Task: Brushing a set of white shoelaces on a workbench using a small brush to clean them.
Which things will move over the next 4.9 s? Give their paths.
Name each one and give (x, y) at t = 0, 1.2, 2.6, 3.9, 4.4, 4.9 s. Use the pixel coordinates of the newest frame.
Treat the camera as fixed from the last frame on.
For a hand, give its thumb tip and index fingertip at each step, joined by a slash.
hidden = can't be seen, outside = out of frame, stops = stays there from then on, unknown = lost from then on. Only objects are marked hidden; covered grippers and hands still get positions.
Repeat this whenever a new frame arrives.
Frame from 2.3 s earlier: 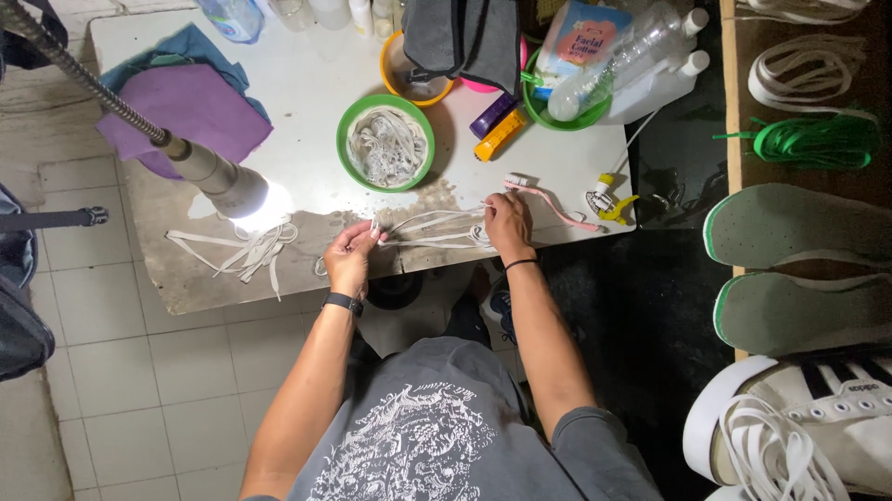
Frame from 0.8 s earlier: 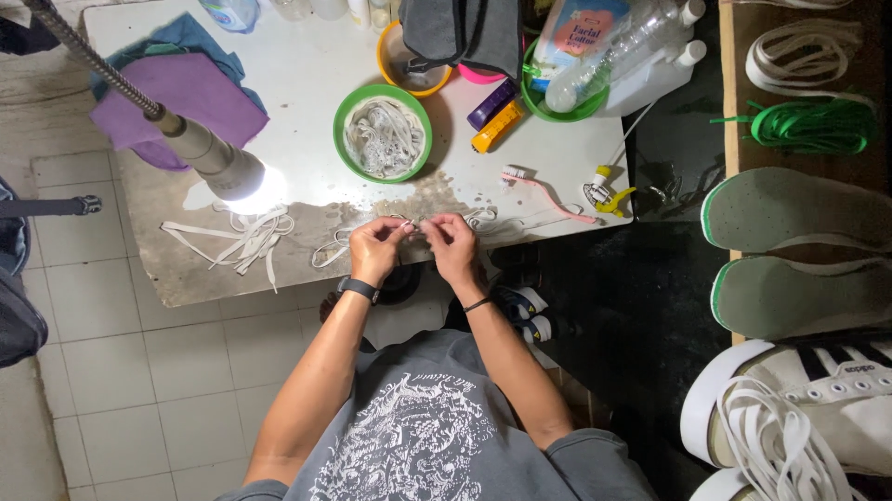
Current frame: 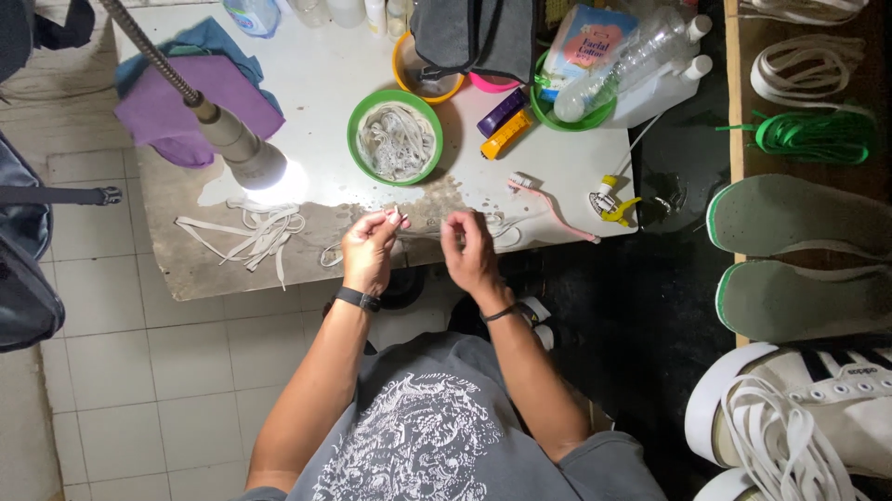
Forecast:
bunch of white shoelaces: (418, 235) (415, 232) (450, 231) (434, 234) stops
small pink brush: (552, 207) (552, 207) (552, 207) (548, 215) (422, 271) (442, 265)
left hand: (398, 214)/(393, 210) (429, 214)/(431, 205) (448, 246)/(438, 172) (375, 263)/(373, 258) (370, 263)/(366, 263) (370, 258)/(366, 263)
right hand: (446, 227)/(448, 227) (391, 256)/(405, 192) (465, 225)/(476, 235) (530, 203)/(539, 204) (385, 259)/(400, 266) (409, 252)/(424, 259)

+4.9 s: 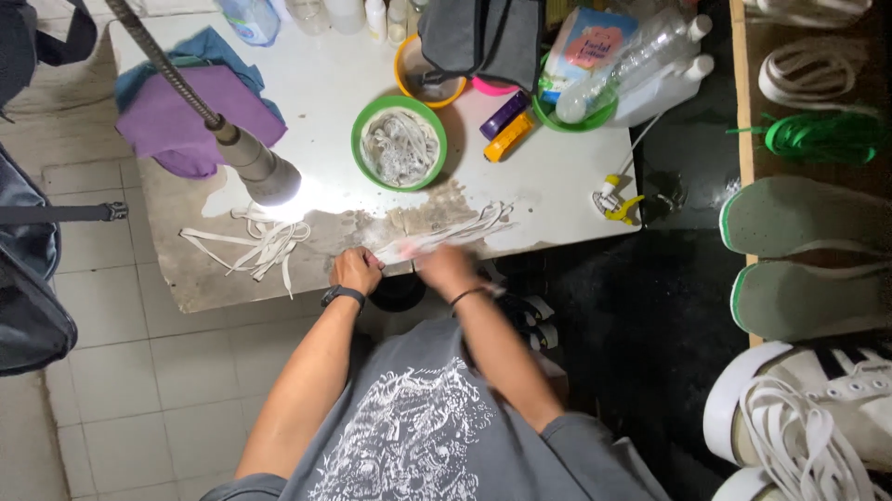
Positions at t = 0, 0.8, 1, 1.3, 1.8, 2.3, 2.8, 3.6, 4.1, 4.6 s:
small pink brush: (449, 269) (446, 269) (537, 245) (475, 272) (527, 266) (556, 258) (526, 247) (545, 249) (506, 249) (459, 264)
right hand: (418, 258)/(432, 264) (411, 250)/(435, 263) (510, 223)/(529, 244) (450, 260)/(460, 264) (500, 236)/(515, 257) (532, 222)/(544, 247) (505, 211)/(509, 237) (517, 217)/(535, 239) (478, 210)/(486, 239) (425, 247)/(439, 262)

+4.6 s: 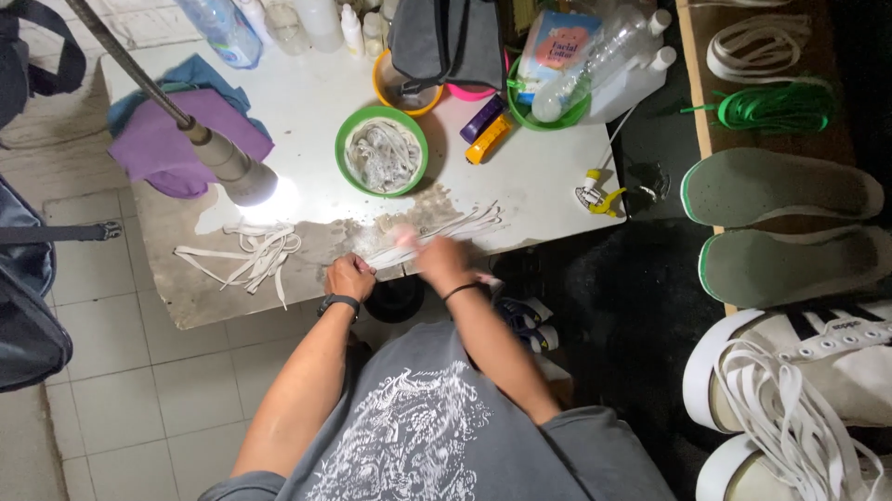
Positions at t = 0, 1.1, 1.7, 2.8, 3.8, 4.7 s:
small pink brush: (443, 259) (535, 246) (448, 259) (544, 257) (484, 250) (454, 276)
right hand: (412, 246)/(427, 260) (507, 215)/(524, 242) (418, 257)/(428, 260) (514, 226)/(538, 244) (451, 229)/(462, 240) (421, 263)/(436, 277)

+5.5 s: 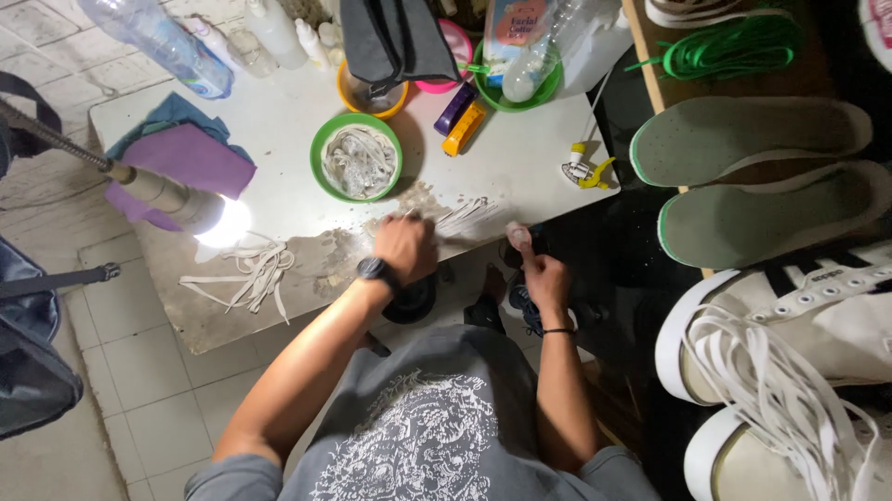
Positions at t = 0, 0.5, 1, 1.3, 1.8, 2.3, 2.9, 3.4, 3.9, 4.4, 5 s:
bunch of white shoelaces: (449, 217) (466, 187) (403, 232) (406, 231) (405, 232) (405, 230) (418, 219) (406, 235) (414, 229) (411, 232) (397, 241)
small pink brush: (537, 271) (564, 261) (457, 251) (468, 242) (510, 226) (500, 212) (405, 253) (452, 230) (504, 216) (487, 212) (441, 239)
left hand: (435, 249)/(428, 243) (446, 187)/(433, 189) (359, 284)/(345, 276) (355, 282)/(352, 283) stops
right hand: (523, 246)/(524, 269) (549, 232)/(544, 256) (427, 234)/(439, 259) (434, 227)/(449, 243) (472, 202)/(500, 222) (462, 188)/(486, 208) (363, 256)/(392, 258) (415, 213)/(437, 232) (472, 186)/(497, 211) (445, 181)/(467, 209) (398, 220)/(428, 238)

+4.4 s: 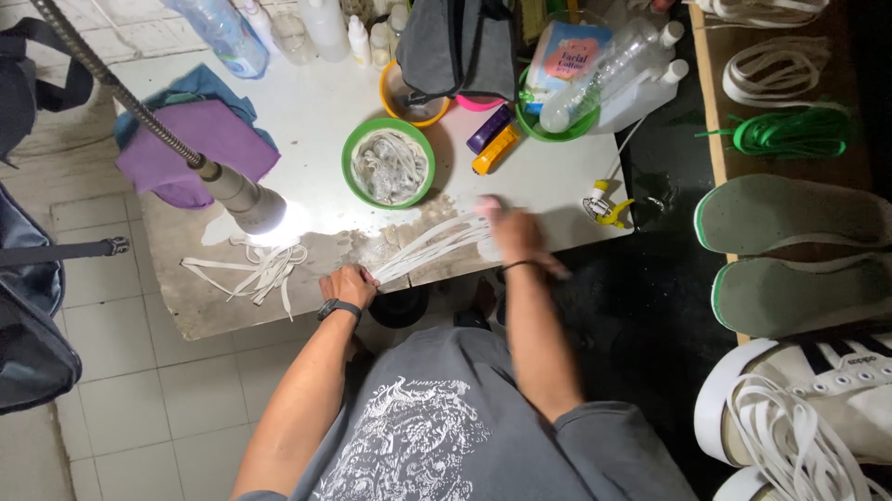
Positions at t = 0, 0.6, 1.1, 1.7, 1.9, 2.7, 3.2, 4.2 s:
small pink brush: (521, 238) (474, 258) (524, 255) (490, 248) (504, 263) (489, 276) (521, 268) (539, 252)
right hand: (487, 201)/(500, 231) (435, 234)/(459, 255) (496, 228)/(511, 249) (463, 220)/(469, 240) (470, 240)/(486, 255) (454, 258)/(466, 271) (487, 246)/(505, 262) (511, 221)/(523, 239)

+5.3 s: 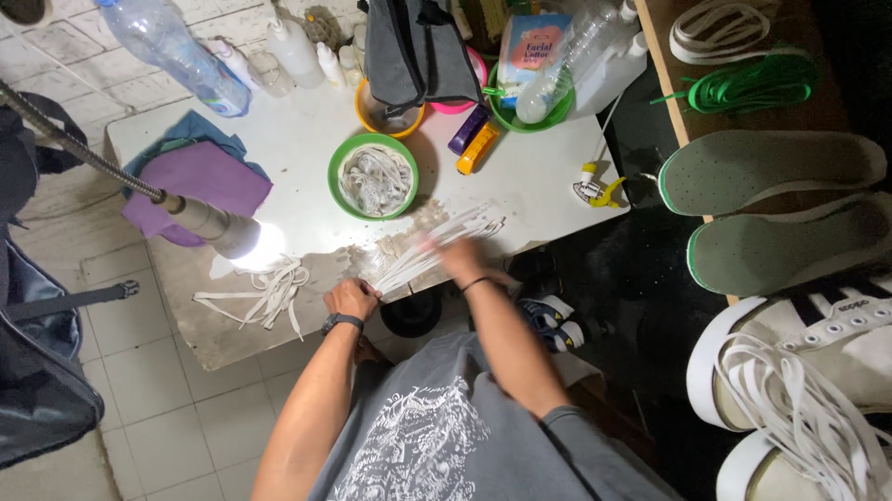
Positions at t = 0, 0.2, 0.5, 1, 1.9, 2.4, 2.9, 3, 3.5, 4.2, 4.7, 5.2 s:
bunch of white shoelaces: (429, 248) (436, 246) (433, 252) (440, 250) (412, 252) (470, 227) (420, 259) (425, 255) (430, 249) (429, 251) (434, 248) (426, 257)
small pink brush: (464, 260) (527, 237) (507, 249) (541, 241) (555, 306) (562, 299) (528, 285) (497, 278) (502, 240) (506, 251) (525, 246) (470, 253)
left hand: (376, 294)/(371, 298) (376, 294)/(372, 298) (377, 296)/(372, 299) (379, 296)/(373, 299) (486, 232)/(479, 222) (431, 246)/(426, 232) (375, 306)/(348, 288) (385, 300)/(363, 282) (373, 292)/(374, 292) stops
right hand: (424, 246)/(446, 264) (493, 203)/(510, 228) (479, 220)/(496, 242) (514, 208)/(530, 231) (532, 284)/(551, 318) (547, 272)/(546, 301) (501, 266)/(516, 290) (464, 258)/(482, 279) (465, 213)/(492, 238) (477, 229)/(500, 247) (490, 221)/(513, 238) (440, 245)/(448, 248)

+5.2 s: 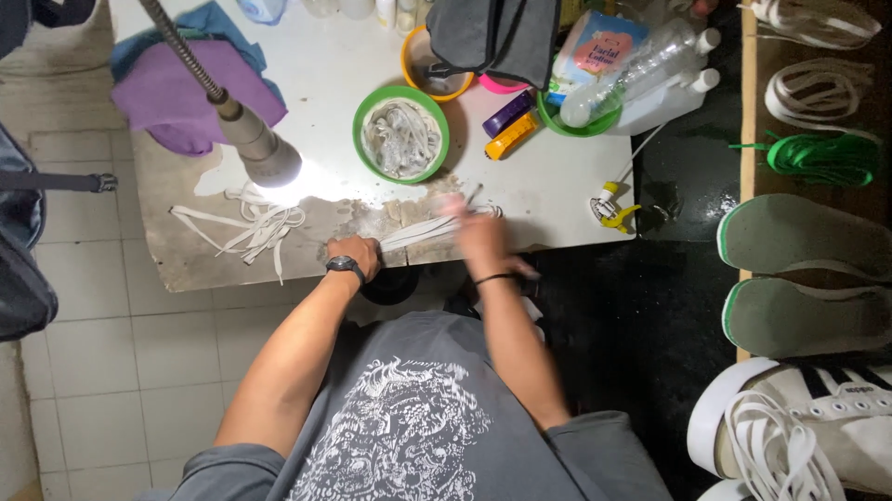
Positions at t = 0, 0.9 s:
small pink brush: (486, 238) (445, 251)
right hand: (459, 222)/(464, 227) (410, 232)/(433, 250)

